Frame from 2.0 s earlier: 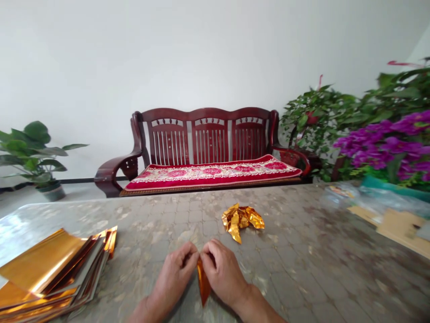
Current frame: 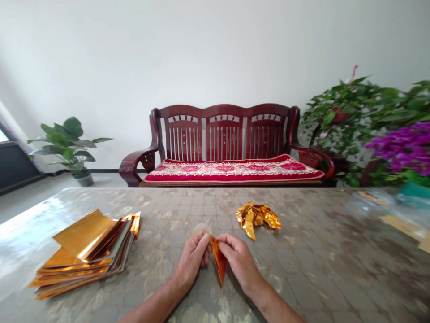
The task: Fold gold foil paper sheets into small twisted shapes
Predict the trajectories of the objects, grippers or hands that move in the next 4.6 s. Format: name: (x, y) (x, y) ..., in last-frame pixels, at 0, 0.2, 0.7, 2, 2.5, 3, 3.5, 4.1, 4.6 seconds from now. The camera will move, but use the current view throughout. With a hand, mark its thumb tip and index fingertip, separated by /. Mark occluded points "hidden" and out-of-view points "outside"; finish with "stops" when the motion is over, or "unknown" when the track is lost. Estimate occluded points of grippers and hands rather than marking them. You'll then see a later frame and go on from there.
small folded gold foil paper: (219, 258) (220, 256) (214, 256) (225, 269) (214, 225) (219, 235) (217, 240) stops
left hand: (209, 234)/(209, 249) (209, 233)/(213, 239) (211, 241)/(213, 245) (217, 241)/(214, 244) (199, 226)/(196, 227) (211, 234)/(206, 236) (210, 239)/(215, 243) (213, 244)/(217, 248) (213, 244)/(215, 247)
right hand: (218, 243)/(214, 247) (220, 240)/(216, 242) (218, 241)/(213, 243) (218, 239)/(221, 236) (231, 230)/(234, 230) (231, 230)/(231, 230) (225, 235)/(223, 233) (223, 239)/(216, 242) (220, 241)/(221, 233)

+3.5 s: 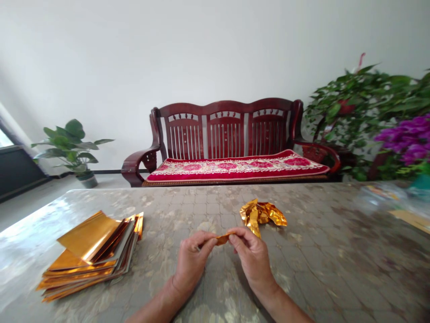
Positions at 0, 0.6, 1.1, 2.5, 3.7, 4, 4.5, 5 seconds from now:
small folded gold foil paper: (222, 240) (223, 242) (223, 240) (222, 244) (220, 264) (223, 266) (221, 267) (222, 271)
left hand: (215, 238)/(220, 242) (218, 243)/(222, 247) (218, 243)/(220, 246) (219, 244)/(218, 249) (218, 239)/(217, 245) (218, 238)/(217, 249) (217, 236)/(216, 244) (216, 239)/(211, 252)
right hand: (230, 234)/(228, 232) (228, 238)/(222, 241) (226, 240)/(226, 232) (224, 243)/(223, 248) (223, 242)/(223, 252) (223, 243)/(224, 252) (222, 242)/(219, 251) (218, 244)/(221, 257)

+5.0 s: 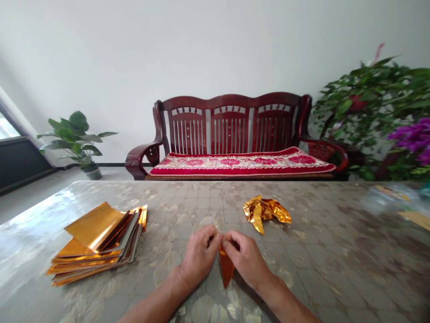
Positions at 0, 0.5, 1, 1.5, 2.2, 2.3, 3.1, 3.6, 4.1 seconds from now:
small folded gold foil paper: (226, 265) (227, 265) (237, 258) (232, 233) (226, 228) (226, 228) (225, 230) (223, 233) (225, 238)
left hand: (219, 233)/(214, 246) (218, 230)/(213, 244) (225, 236)/(229, 234) (219, 226)/(218, 231) (216, 224)/(214, 229) (217, 225)/(214, 229) (216, 227)/(217, 234) (213, 230)/(213, 227) (213, 234)/(217, 237)
right hand: (222, 238)/(225, 251) (226, 242)/(231, 255) (229, 241)/(229, 250) (231, 234)/(226, 236) (237, 225)/(233, 219) (238, 224)/(233, 219) (236, 227)/(237, 220) (236, 233)/(233, 236) (237, 237)/(231, 237)

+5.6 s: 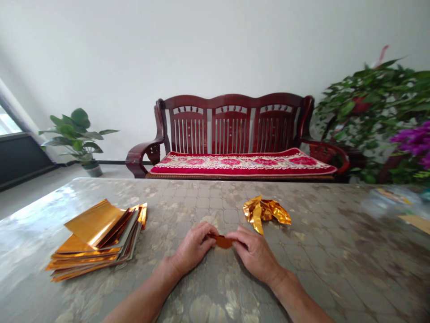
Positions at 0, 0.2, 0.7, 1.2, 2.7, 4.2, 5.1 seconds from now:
left hand: (213, 240)/(217, 239) (213, 241)/(218, 241) (217, 243)/(223, 248) (220, 244)/(223, 251) (223, 246)/(228, 249) (218, 242)/(225, 250) (214, 238)/(219, 234)
right hand: (236, 241)/(224, 240) (237, 243)/(224, 241) (237, 248)/(223, 247) (232, 252)/(226, 255) (231, 245)/(229, 250) (232, 243)/(227, 247) (237, 238)/(228, 226)

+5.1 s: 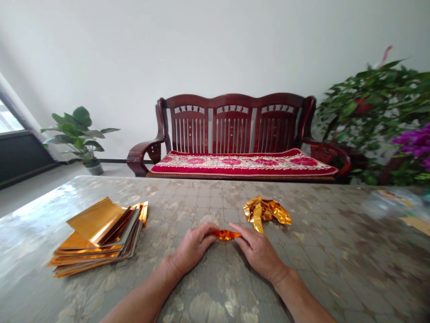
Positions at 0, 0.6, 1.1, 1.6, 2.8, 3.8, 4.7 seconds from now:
small folded gold foil paper: (226, 235) (224, 233) (224, 242) (227, 244) (227, 240) (226, 237) (224, 233)
left hand: (215, 237)/(219, 233) (213, 231)/(218, 230) (218, 240)/(225, 247) (223, 246)/(227, 249) (223, 241)/(225, 247) (212, 227)/(217, 221) (223, 233)/(224, 235)
right hand: (238, 238)/(228, 225) (238, 236)/(230, 229) (234, 247)/(222, 245) (231, 249)/(223, 248) (231, 246)/(223, 245) (235, 244)/(224, 232) (231, 240)/(223, 238)

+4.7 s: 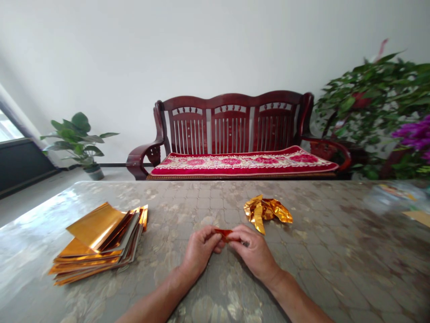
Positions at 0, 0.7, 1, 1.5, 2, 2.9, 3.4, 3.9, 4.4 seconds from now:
left hand: (224, 235)/(224, 236) (220, 233)/(219, 233) (221, 232)/(222, 234) (222, 235)/(229, 234) (218, 229)/(222, 232) (218, 230)/(222, 234) (219, 238)/(228, 237) (223, 240)/(231, 244) (224, 241)/(231, 244)
right hand: (232, 241)/(224, 240) (229, 239)/(223, 238) (229, 237)/(222, 236) (233, 238)/(222, 238) (239, 232)/(232, 229) (241, 235)/(230, 228) (238, 241)/(229, 240) (233, 241)/(230, 249) (232, 245)/(229, 248)

